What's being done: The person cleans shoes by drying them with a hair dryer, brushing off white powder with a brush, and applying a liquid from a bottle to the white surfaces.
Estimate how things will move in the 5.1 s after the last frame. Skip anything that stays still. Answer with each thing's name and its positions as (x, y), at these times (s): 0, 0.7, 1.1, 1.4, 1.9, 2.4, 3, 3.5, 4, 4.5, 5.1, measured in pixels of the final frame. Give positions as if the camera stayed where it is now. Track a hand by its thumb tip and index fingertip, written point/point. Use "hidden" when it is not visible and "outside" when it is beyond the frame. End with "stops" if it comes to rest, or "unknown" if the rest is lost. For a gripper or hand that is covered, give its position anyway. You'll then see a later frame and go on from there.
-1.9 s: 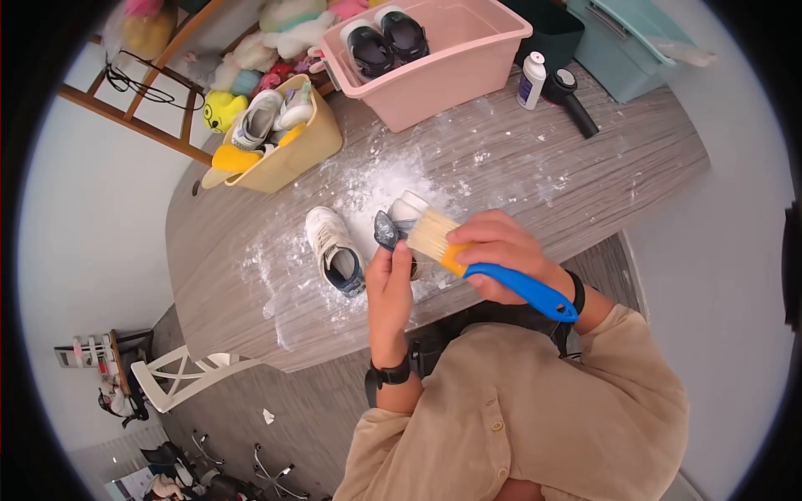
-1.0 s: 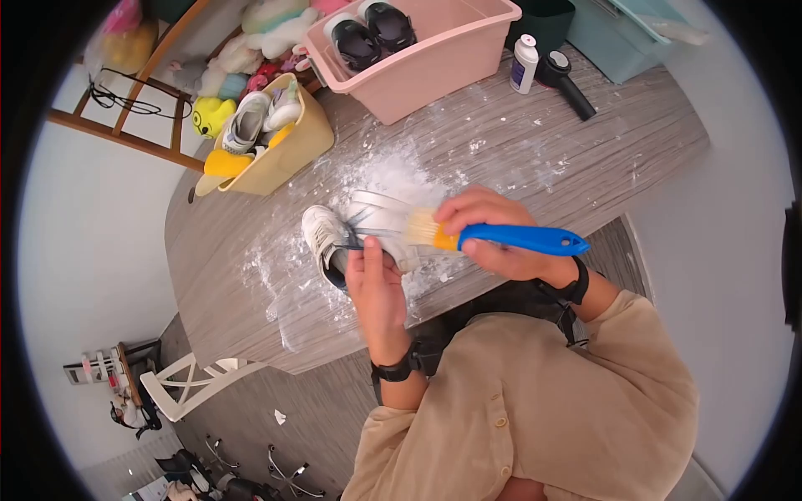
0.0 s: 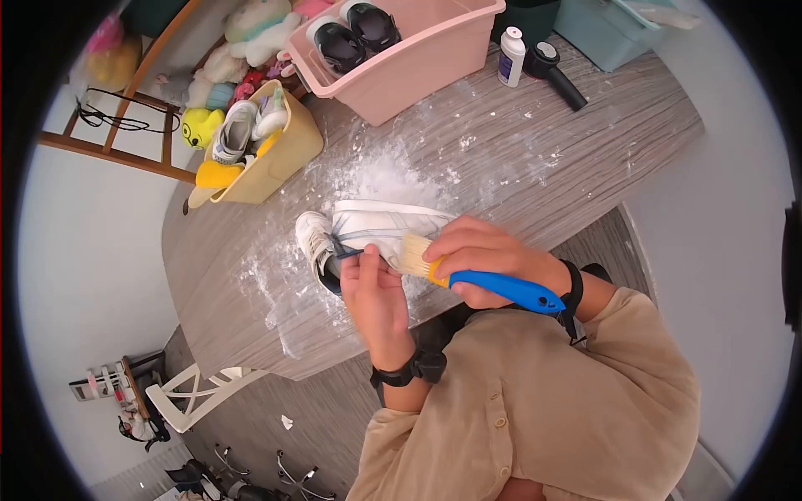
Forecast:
white sneaker with blue trim: (386, 230) (370, 237) (377, 229) (365, 241) (394, 233) (394, 236) (385, 241) (377, 250) (421, 261) stops
blue-handled brush: (474, 278) (465, 239) (498, 229) (497, 234) (502, 223) (524, 209) (498, 192) (487, 181) (452, 172) (450, 180) (479, 187)
left hand: (364, 249)/(361, 239) (360, 260)/(349, 244) (361, 247)/(351, 233) (340, 261)/(331, 246) (337, 255)/(346, 226) (370, 251)/(377, 237) (385, 248)/(404, 264) (397, 254)/(405, 256) (413, 259)/(414, 253) (418, 261)/(419, 264) (420, 263)/(423, 272)
right hand: (462, 280)/(449, 275) (449, 252)/(438, 243) (477, 241)/(469, 230) (482, 244)/(475, 237) (475, 235)/(460, 201) (502, 220)/(488, 204) (468, 197)/(459, 179) (452, 201)/(443, 186) (419, 196)/(413, 182) (424, 208)/(419, 202) (435, 224)/(423, 193)

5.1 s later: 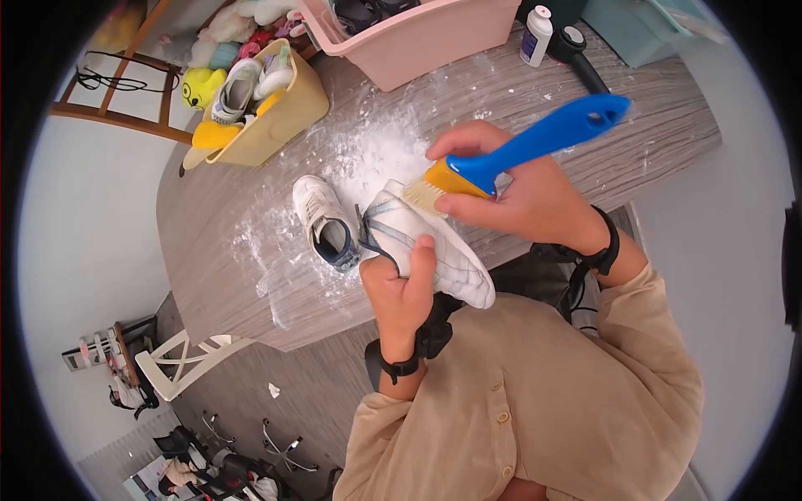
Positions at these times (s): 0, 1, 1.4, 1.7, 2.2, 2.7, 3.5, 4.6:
white sneaker with blue trim: (424, 242) (420, 243) (420, 243) (421, 245) (423, 245) (419, 242) (424, 243) (400, 246)
blue-handled brush: (501, 160) (493, 149) (507, 157) (502, 156) (505, 172) (501, 188) (501, 177) (489, 219)
left hand: (426, 237)/(427, 247) (428, 241)/(427, 250) (425, 241)/(424, 254) (425, 241)/(426, 257) (428, 239)/(429, 253) (420, 236)/(421, 245) (423, 236)/(425, 249) (394, 232)/(396, 257)
right hand: (449, 196)/(437, 160) (439, 197)/(441, 190) (447, 200)/(440, 190) (437, 198)/(433, 189) (442, 209)/(436, 200) (453, 227)/(445, 217) (446, 213)/(438, 202) (459, 255)/(460, 247)

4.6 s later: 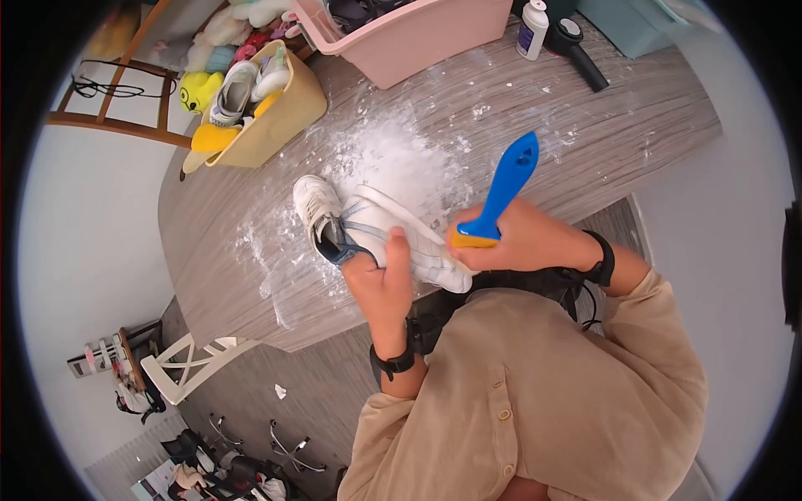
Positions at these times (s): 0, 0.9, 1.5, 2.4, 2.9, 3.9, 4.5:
white sneaker with blue trim: (401, 243) (403, 233) (382, 239) (381, 228) (378, 224) (396, 216) (400, 220)
blue-handled brush: (490, 213) (520, 202) (527, 223) (518, 168) (507, 159) (534, 157) (545, 152)
left hand: (395, 229)/(398, 254) (384, 221)/(395, 233) (354, 225)/(368, 229) (389, 235)/(364, 220) (385, 226)/(370, 218) (370, 222)/(366, 207) (361, 226)/(374, 194)
right hand: (461, 250)/(461, 243) (474, 241)/(469, 228) (481, 253)/(475, 242) (466, 187)/(468, 190) (457, 182)/(457, 182) (478, 171)/(476, 161) (476, 165)/(471, 158)

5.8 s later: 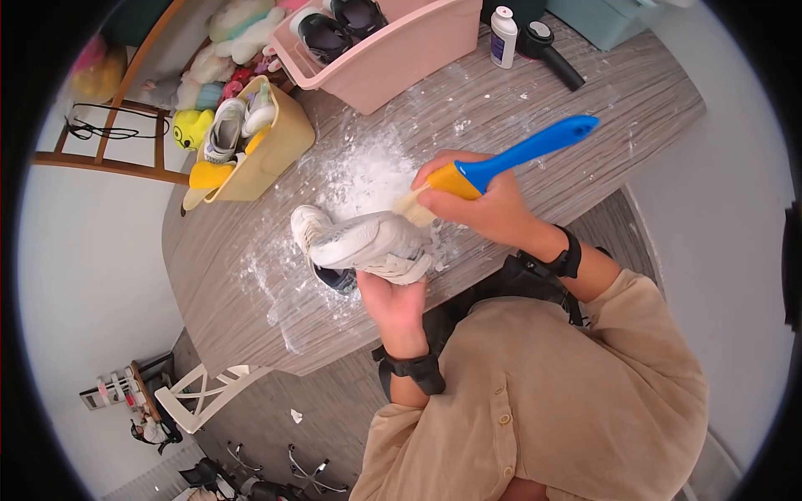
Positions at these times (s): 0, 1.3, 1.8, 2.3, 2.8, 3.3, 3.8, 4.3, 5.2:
white sneaker with blue trim: (376, 245) (391, 223) (381, 223) (376, 226) (378, 227) (401, 231) (409, 230) (446, 245) (403, 230)
blue-handled brush: (491, 168) (497, 143) (488, 155) (481, 185) (475, 208) (457, 162) (443, 166) (451, 172) (492, 184)
left hand: (358, 246)/(374, 219) (359, 246)/(370, 219) (353, 246)/(365, 218) (346, 248)/(357, 221) (347, 248)/(359, 221) (362, 250)/(380, 218) (347, 256)/(383, 216) (435, 264)/(422, 236) (379, 244)/(387, 218)
right hand: (421, 202)/(418, 188) (433, 174)/(431, 166) (430, 187)/(428, 177) (437, 215)/(435, 206) (436, 230)/(433, 219) (420, 180)/(420, 196) (415, 186)/(431, 213) (423, 184)/(423, 204) (450, 210)/(446, 199)

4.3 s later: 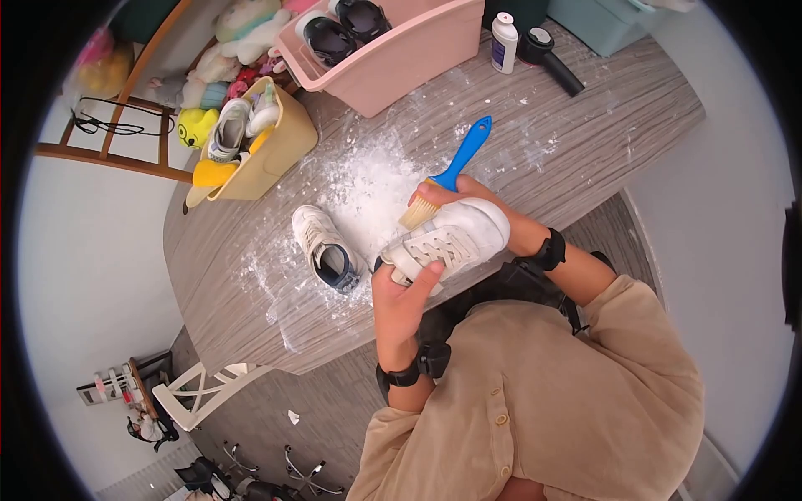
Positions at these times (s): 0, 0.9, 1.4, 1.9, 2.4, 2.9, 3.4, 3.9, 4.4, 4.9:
white sneaker with blue trim: (444, 245) (402, 230) (394, 232) (386, 233) (383, 231) (369, 229) (389, 226) (398, 219) (402, 216) (390, 219)
blue-handled brush: (450, 174) (489, 185) (474, 205) (460, 212) (446, 204) (455, 213) (447, 177) (452, 184) (458, 191) (476, 141)
left hand: (433, 263)/(420, 236) (379, 244)/(387, 218) (367, 241)/(377, 221) (359, 240)/(365, 222) (359, 241)/(363, 221) (345, 237)/(348, 216) (352, 240)/(368, 210) (368, 263)/(378, 217) (413, 253)/(390, 228) (409, 242)/(392, 233)
right hand: (422, 185)/(422, 205) (448, 210)/(444, 200) (438, 232)/(435, 222) (431, 240)/(429, 232) (418, 226)/(418, 221) (425, 241)/(424, 231) (414, 197)/(414, 207) (422, 206)/(416, 223) (427, 212)/(419, 224) (428, 161)/(422, 151)

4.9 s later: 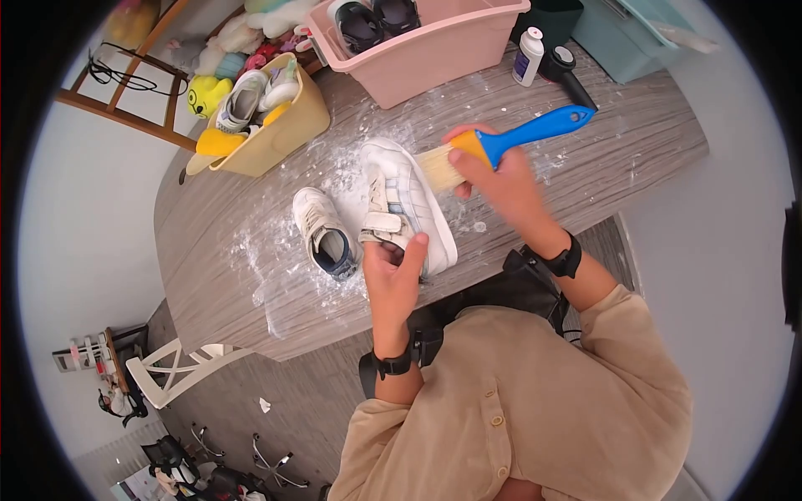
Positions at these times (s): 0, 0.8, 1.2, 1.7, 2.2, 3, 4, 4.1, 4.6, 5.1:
white sneaker with blue trim: (403, 208) (385, 213) (393, 210) (395, 208) (392, 215) (394, 221) (400, 228) (390, 229) (399, 146) (426, 142)
blue-handled brush: (501, 143) (479, 204) (478, 166) (484, 163) (505, 225) (517, 241) (501, 264) (499, 244) (606, 182) (598, 187)
left hand: (420, 233)/(402, 222) (400, 228)/(384, 220) (407, 228)/(391, 218) (417, 234)/(388, 210) (408, 240)/(380, 212) (379, 231)/(375, 221) (343, 235)/(360, 215) (336, 241)/(351, 217) (437, 183)/(417, 182) (461, 177)/(453, 168)
right hand: (453, 155)/(448, 145) (447, 228)/(443, 219) (439, 189)/(437, 179) (445, 187)/(442, 176) (463, 243)/(459, 225) (459, 249)/(457, 224) (471, 250)/(454, 245) (475, 237)/(461, 226) (576, 173)/(578, 159) (567, 179)/(567, 166)

